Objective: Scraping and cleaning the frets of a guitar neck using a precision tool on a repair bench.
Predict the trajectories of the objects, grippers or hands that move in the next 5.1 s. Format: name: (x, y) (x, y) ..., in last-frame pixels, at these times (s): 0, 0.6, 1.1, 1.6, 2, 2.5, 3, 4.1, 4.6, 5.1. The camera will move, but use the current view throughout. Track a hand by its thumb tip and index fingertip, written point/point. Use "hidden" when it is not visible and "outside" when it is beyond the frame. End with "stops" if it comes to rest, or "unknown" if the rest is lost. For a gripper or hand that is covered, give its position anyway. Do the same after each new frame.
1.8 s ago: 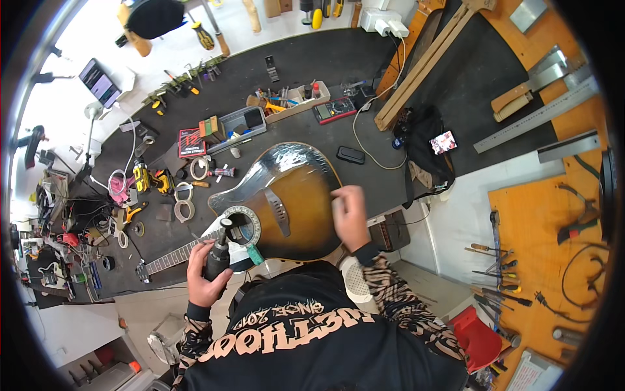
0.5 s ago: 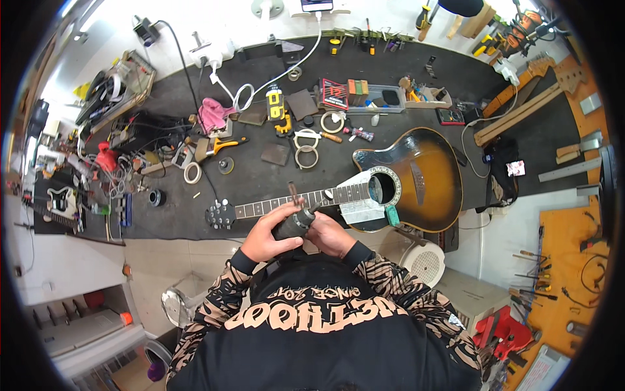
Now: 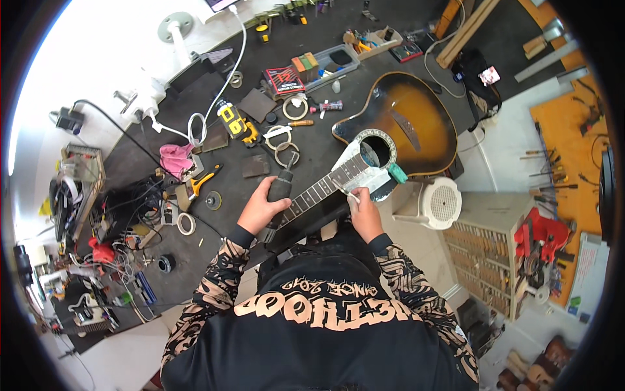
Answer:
dark rotary tool with polishing wheel: (279, 190) (302, 206) (308, 208) (307, 208) (308, 209) (306, 205) (304, 201) (305, 200) (300, 205) (304, 213)
left hand: (290, 200)/(278, 178) (308, 217)/(314, 187) (312, 219)/(322, 193) (311, 218)/(321, 191) (312, 219)/(322, 192) (310, 215)/(319, 188) (308, 211)/(315, 184) (306, 209)/(313, 180) (304, 215)/(307, 184) (307, 223)/(316, 196)
right hand: (350, 198)/(355, 194) (348, 200)/(354, 197) (346, 202)/(352, 200) (348, 205)/(352, 199) (349, 205)/(352, 198) (347, 201)/(350, 195) (345, 199)/(349, 195) (343, 195)/(347, 192) (347, 210)/(351, 203) (346, 211)/(350, 206)

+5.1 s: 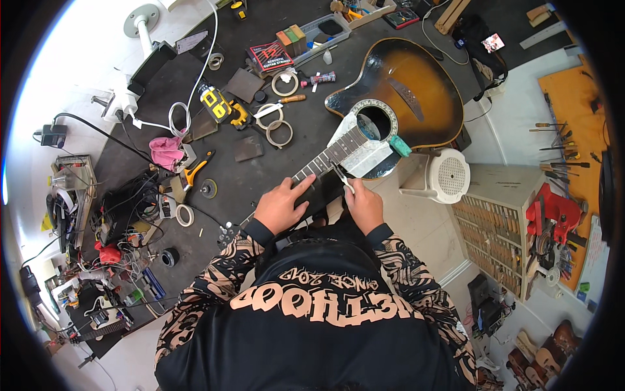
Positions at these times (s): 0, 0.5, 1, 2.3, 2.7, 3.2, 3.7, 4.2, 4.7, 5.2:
dark rotary tool with polishing wheel: (301, 195) (301, 195) (302, 194) (297, 189) (296, 187) (295, 186) (293, 184) (293, 184) (298, 189) (301, 192)
thin metal fret guard strip: (341, 175) (340, 175) (340, 174) (335, 166) (333, 163) (330, 161) (329, 159) (330, 160) (336, 169) (339, 173)
left hand: (305, 205)/(312, 175) (305, 204)/(314, 176) (306, 205)/(315, 176) (301, 198)/(309, 168) (299, 195)/(307, 165) (297, 194)/(306, 164) (295, 193)/(305, 163) (297, 193)/(305, 162) (299, 198)/(309, 168) (304, 202)/(312, 172)
right hand: (347, 189)/(351, 184) (345, 187)/(349, 182) (345, 187)/(349, 182) (339, 178)/(343, 173) (337, 175)/(341, 170) (336, 172)/(340, 168) (335, 170)/(339, 166) (336, 171)/(340, 168) (339, 180)/(344, 175) (343, 185)/(348, 180)

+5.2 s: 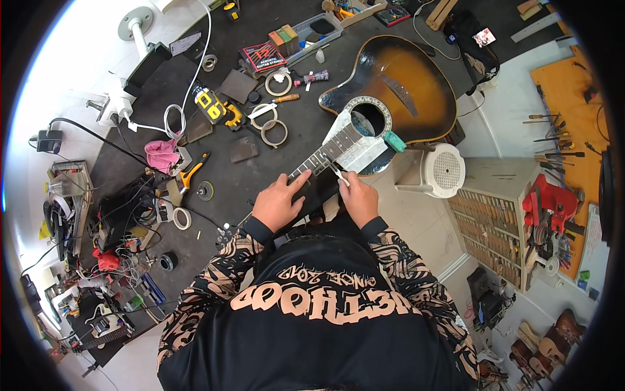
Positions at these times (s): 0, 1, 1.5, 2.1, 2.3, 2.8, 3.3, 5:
thin metal fret guard strip: (335, 170) (333, 175) (332, 174) (331, 174) (330, 172) (326, 165) (324, 162) (322, 161)
left hand: (301, 200)/(309, 170) (298, 207)/(307, 179) (298, 207)/(308, 178) (298, 207)/(307, 178) (294, 201)/(302, 172) (294, 198)/(300, 167) stops
right hand: (340, 182)/(345, 177) (336, 186)/(341, 181) (335, 184)/(339, 179) (335, 183)/(338, 179) (333, 182)/(337, 177) (331, 177)/(335, 173) (329, 174)/(333, 169) (328, 173)/(331, 168)

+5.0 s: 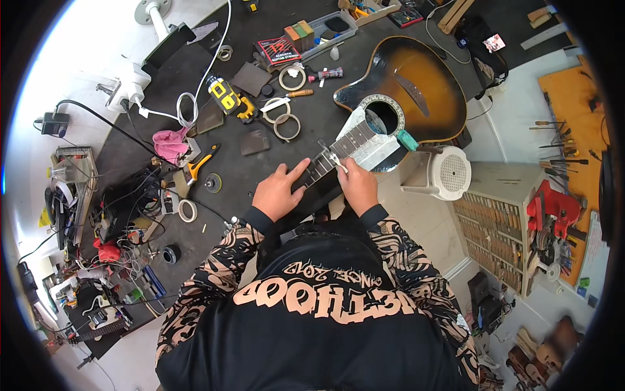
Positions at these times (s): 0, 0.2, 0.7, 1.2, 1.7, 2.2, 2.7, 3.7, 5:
dark rotary tool with polishing wheel: (298, 182) (299, 183) (298, 182) (305, 189) (303, 188) (288, 175) (285, 178) (282, 184) (285, 178)
thin metal fret guard strip: (333, 157) (335, 158) (334, 158) (341, 170) (342, 171) (382, 164) (403, 132) (346, 127) (412, 140)
green polishing compound block: (407, 140) (407, 140) (407, 140) (407, 140) (407, 140) (407, 140) (397, 140) (328, 146) (402, 143)
left hand: (301, 191)/(309, 160) (302, 191)/(309, 160) (302, 191)/(308, 160) (307, 199)/(317, 170) (305, 199)/(315, 170) (295, 188)/(292, 153) (295, 189)/(287, 155) stops
right hand: (339, 169)/(342, 164) (340, 170)/(344, 166) (340, 171)/(344, 166) (345, 179)/(349, 176) (347, 181)/(351, 177) (381, 162)/(386, 159) (396, 149)/(405, 141) (334, 153)/(339, 142) (400, 149)/(411, 148)

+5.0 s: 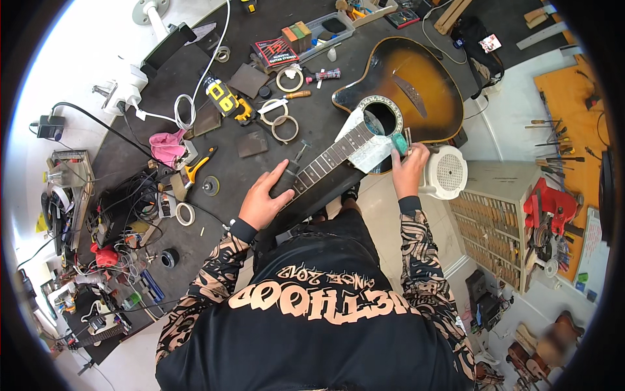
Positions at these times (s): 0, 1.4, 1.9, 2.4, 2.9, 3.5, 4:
dark rotary tool with polishing wheel: (284, 181) (298, 197) (297, 196) (298, 196) (293, 191) (292, 188) (289, 186)
thin metal fret guard strip: (409, 140) (334, 174) (334, 173) (335, 174) (331, 169) (329, 164) (326, 163)
left hand: (291, 194)/(286, 160) (301, 208)/(311, 179) (301, 207)/(310, 177) (299, 205)/(309, 176) (296, 201)/(304, 170) (294, 197)/(302, 167) (293, 197)/(300, 165)
right hand: (397, 150)/(408, 148) (339, 185)/(345, 180) (339, 186)/(344, 180) (340, 186)/(344, 181) (335, 180)/(340, 174) stops

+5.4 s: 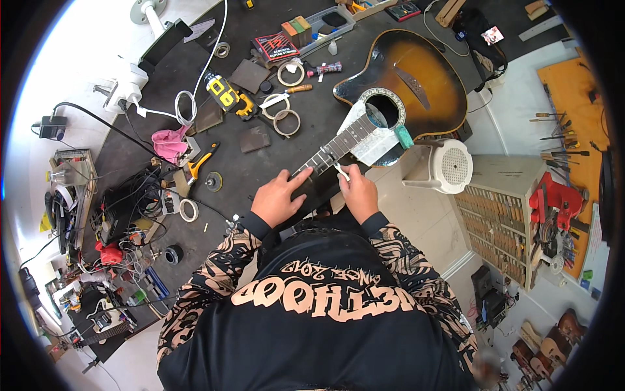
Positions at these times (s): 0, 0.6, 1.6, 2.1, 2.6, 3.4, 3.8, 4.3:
thin metal fret guard strip: (337, 166) (340, 170) (334, 172) (334, 172) (332, 172) (327, 164) stops

